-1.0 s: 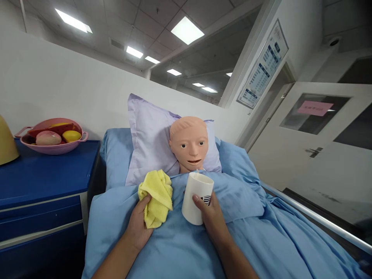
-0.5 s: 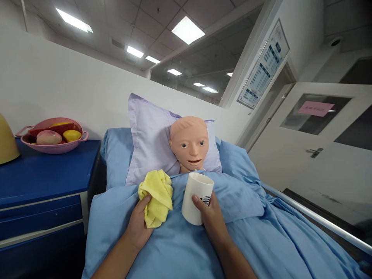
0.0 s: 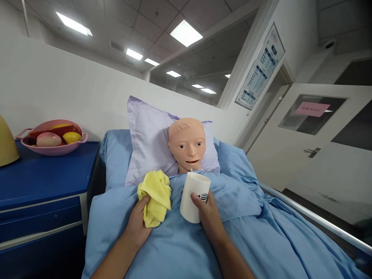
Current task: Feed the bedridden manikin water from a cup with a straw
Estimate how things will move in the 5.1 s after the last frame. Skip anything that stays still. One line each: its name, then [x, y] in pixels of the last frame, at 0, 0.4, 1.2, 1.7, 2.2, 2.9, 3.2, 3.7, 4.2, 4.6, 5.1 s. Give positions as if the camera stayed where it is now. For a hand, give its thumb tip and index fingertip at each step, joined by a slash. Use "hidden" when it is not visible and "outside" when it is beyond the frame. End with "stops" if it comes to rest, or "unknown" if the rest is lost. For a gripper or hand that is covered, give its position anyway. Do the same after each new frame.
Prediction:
yellow cloth: [155, 198] [154, 197] [192, 165] [191, 170] [196, 162] [185, 171] [165, 190] [161, 194] stops
white cup with straw: [195, 198] [195, 200] [212, 196] [211, 195] [209, 196] [203, 197] [196, 200] [194, 200] [198, 195] [196, 197] [195, 198]
left hand: [151, 194]/[154, 188] [152, 194]/[156, 189] [205, 169]/[210, 163] [194, 180]/[200, 176] [208, 167]/[212, 163] [175, 177]/[184, 166] [163, 185]/[159, 177] [157, 190]/[157, 182] stops
right hand: [190, 191]/[192, 181] [191, 194]/[194, 184] [211, 189]/[216, 183] [209, 188]/[213, 183] [208, 188]/[212, 184] [200, 190]/[203, 183] [192, 196]/[195, 183] [191, 194]/[192, 185] [198, 186]/[193, 183] [194, 190]/[192, 184] [192, 191]/[192, 183]

